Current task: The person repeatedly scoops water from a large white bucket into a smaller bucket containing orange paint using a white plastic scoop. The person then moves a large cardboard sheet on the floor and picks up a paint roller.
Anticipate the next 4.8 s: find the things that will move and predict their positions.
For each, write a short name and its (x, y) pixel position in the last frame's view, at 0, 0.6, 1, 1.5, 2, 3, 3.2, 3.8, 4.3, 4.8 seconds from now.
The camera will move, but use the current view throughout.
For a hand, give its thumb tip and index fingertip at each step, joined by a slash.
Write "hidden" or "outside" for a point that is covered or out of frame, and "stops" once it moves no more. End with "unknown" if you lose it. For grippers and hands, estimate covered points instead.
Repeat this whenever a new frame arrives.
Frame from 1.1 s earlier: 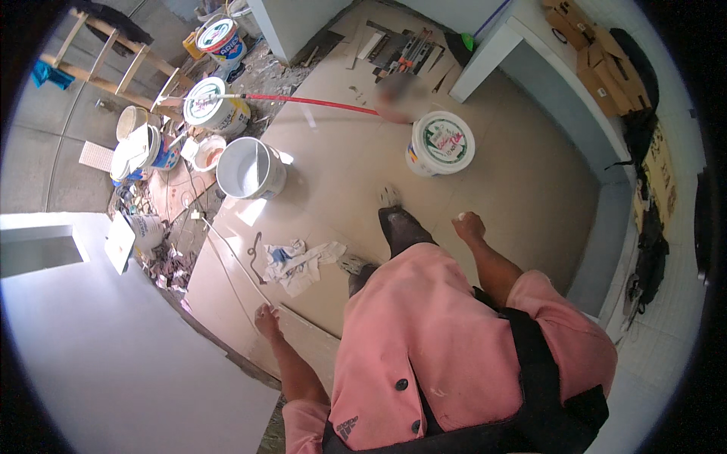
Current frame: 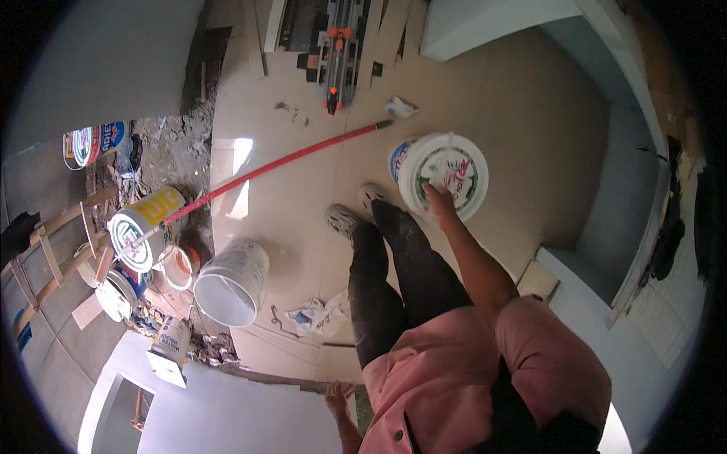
white lidded Aries paint bucket with blue label: (441, 175) (443, 176) (461, 147) (476, 105) (476, 97) stops
paint roller on red extension pole: (216, 193) (216, 193) (216, 193) (216, 193) (216, 193) (175, 204) (175, 225) (234, 339) (288, 357) (267, 373)
left hand: (337, 384)/(338, 383) (301, 360)/(304, 361) (294, 351)/(298, 352) (317, 368)/(320, 367) (337, 352)/(348, 358) (349, 360)/(356, 356) (338, 353)/(346, 349) (198, 377)/(197, 357) (224, 398)/(240, 392) (213, 425)/(227, 421)
right hand: (425, 185)/(427, 186) (483, 187)/(483, 194) (506, 150)/(506, 160) (521, 100)/(520, 108) (389, 114)/(403, 113) (230, 192)/(235, 182) (239, 219)/(244, 208) (363, 350)/(370, 337) (432, 346)/(446, 334) (384, 354)/(392, 337)

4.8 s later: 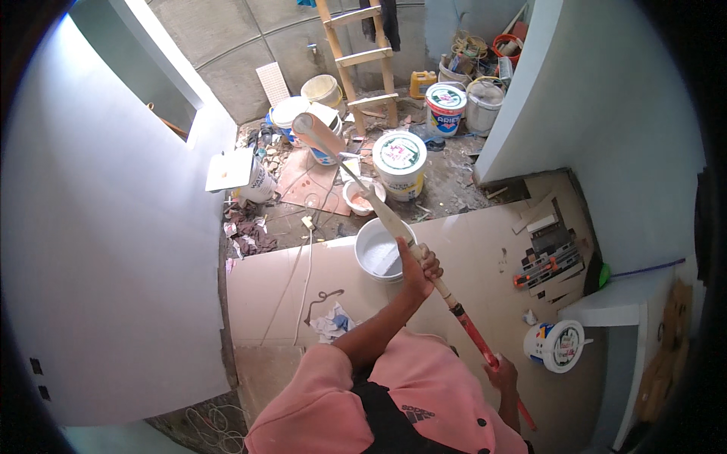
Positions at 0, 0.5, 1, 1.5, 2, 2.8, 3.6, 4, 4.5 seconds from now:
paint roller on red extension pole: (443, 292) (453, 295) (455, 300) (454, 299) (452, 299) (455, 296) stops
left hand: (399, 239)/(425, 256) (419, 263)/(445, 266) (432, 270)/(452, 270) (437, 266)/(453, 278) (441, 269)/(457, 280) (465, 266)/(466, 273) (473, 268)/(469, 274) stops
right hand: (484, 365)/(495, 362) (438, 252)/(449, 245) (399, 197)/(415, 186) (434, 196)/(438, 187) (519, 191)/(510, 186) (514, 179)/(520, 167) (519, 159)/(521, 161) (517, 149)/(519, 148) (510, 135)/(517, 135)

